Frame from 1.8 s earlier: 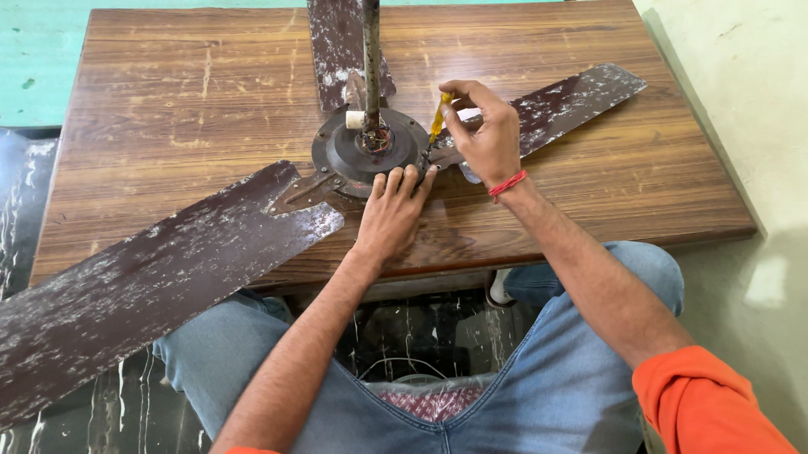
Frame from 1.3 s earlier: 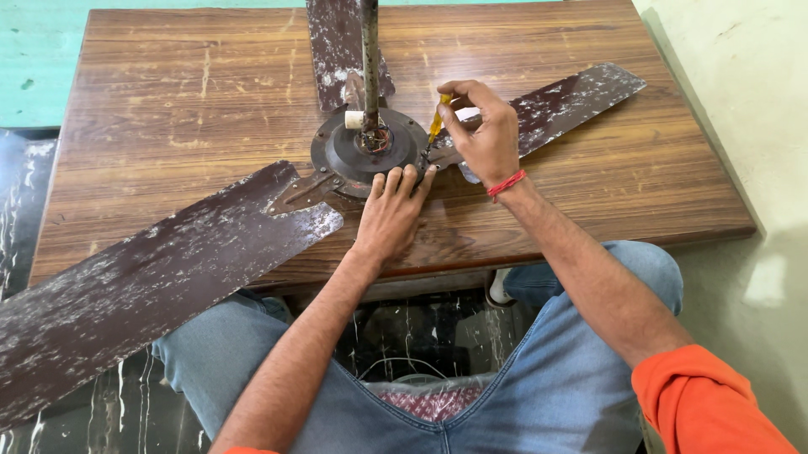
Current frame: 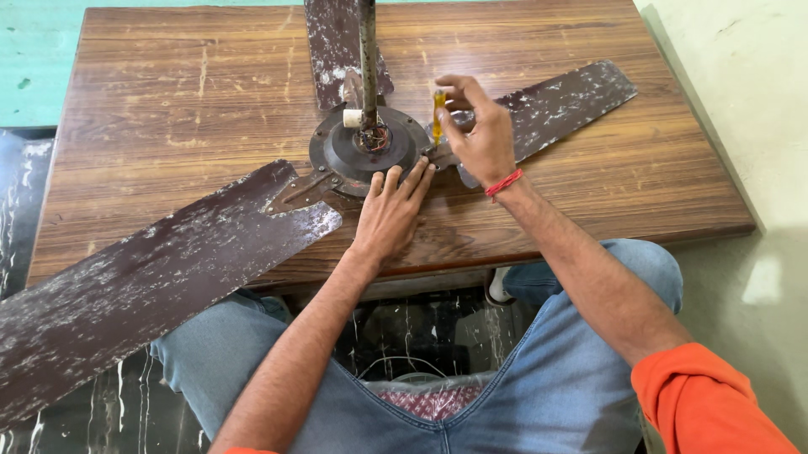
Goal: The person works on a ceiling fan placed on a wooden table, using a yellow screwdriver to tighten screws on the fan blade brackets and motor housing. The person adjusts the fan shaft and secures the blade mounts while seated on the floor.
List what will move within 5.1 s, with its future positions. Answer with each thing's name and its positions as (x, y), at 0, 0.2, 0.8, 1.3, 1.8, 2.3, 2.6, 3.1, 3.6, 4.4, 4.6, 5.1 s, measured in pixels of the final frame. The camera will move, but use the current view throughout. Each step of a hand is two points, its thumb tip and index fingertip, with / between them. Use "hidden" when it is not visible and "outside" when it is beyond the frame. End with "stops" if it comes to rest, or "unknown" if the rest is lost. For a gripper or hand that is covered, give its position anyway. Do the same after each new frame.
yellow screwdriver: (438, 120) (438, 122) (450, 145) (447, 146) (464, 133) (449, 147) (460, 143) (454, 175) (430, 201) (457, 200) (464, 200) (451, 200)
left hand: (403, 210)/(427, 164) (403, 209)/(427, 164) (411, 211)/(427, 164) (411, 210)/(426, 165) (420, 220)/(427, 166) (416, 198)/(411, 152) (409, 194)/(406, 177) (411, 195)/(407, 181) (395, 169)/(390, 160) (411, 186)/(350, 122) (411, 187)/(356, 123) (392, 196)/(352, 126)
right hand: (438, 110)/(436, 86) (442, 111)/(436, 92) (430, 152)/(430, 142) (432, 153)/(434, 145) (452, 139)/(448, 136) (431, 176)/(441, 143) (448, 166)/(455, 142) (446, 184)/(441, 175) (418, 216)/(418, 205) (427, 163)/(427, 180) (429, 165)/(425, 176) (421, 181)/(423, 194)

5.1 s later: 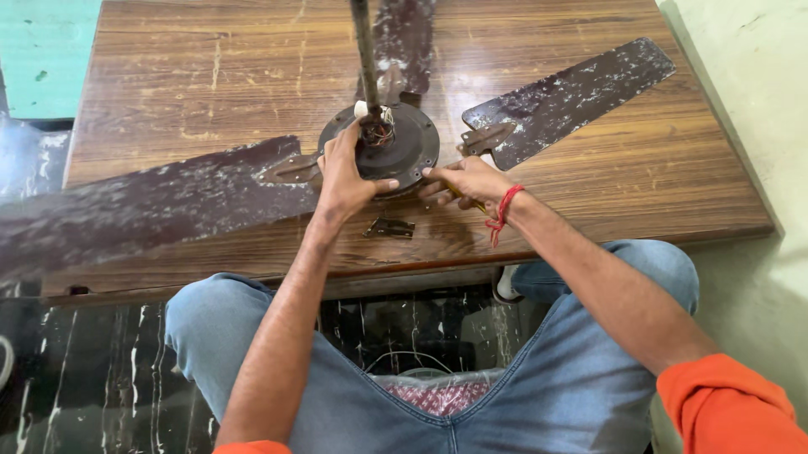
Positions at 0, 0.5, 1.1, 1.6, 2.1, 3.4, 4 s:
yellow screwdriver: (457, 193) (451, 193) (445, 194) (460, 221) (480, 185) (473, 113) hidden
ceiling fan with shaft: (377, 145) (377, 148) (378, 151) (374, 150) (373, 153) (392, 137) (391, 132)
left hand: (397, 188)/(358, 116) (380, 168)/(352, 115) (372, 149)/(352, 112) (401, 166)/(364, 114) (417, 168)/(364, 119) (437, 158)/(404, 118) (428, 150)/(401, 115)
right hand: (427, 173)/(429, 186) (395, 198)/(399, 215) (419, 168)/(423, 196) (407, 188)/(413, 215) (447, 158)/(430, 163) (481, 84)/(481, 77) (423, 219)/(435, 205)

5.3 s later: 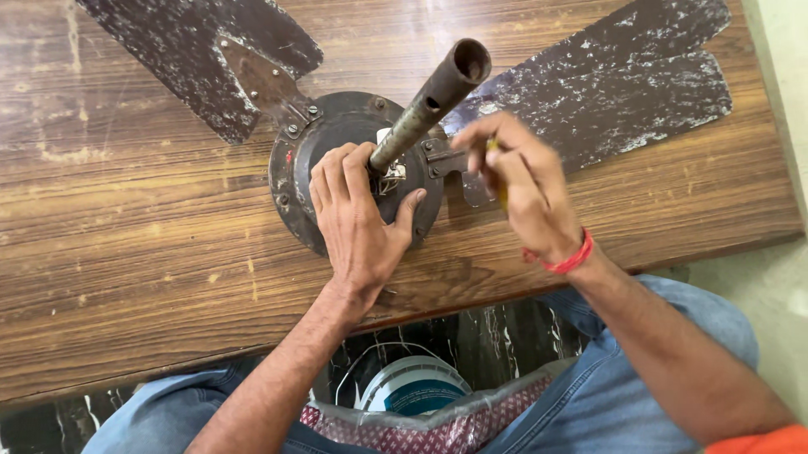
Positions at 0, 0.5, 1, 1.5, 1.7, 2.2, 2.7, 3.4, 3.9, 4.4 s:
yellow screwdriver: (497, 177) (465, 151) (463, 152) (469, 146) (468, 146) (465, 143) (464, 131) (457, 135) stops
right hand: (493, 156)/(460, 149) (470, 143)/(468, 125) (465, 146)/(463, 125) (462, 146)/(469, 107) (464, 141)/(469, 100) (469, 141)/(472, 106) (469, 133)/(470, 99) (465, 136)/(456, 98) (458, 124)/(470, 91) (457, 130)/(458, 107)

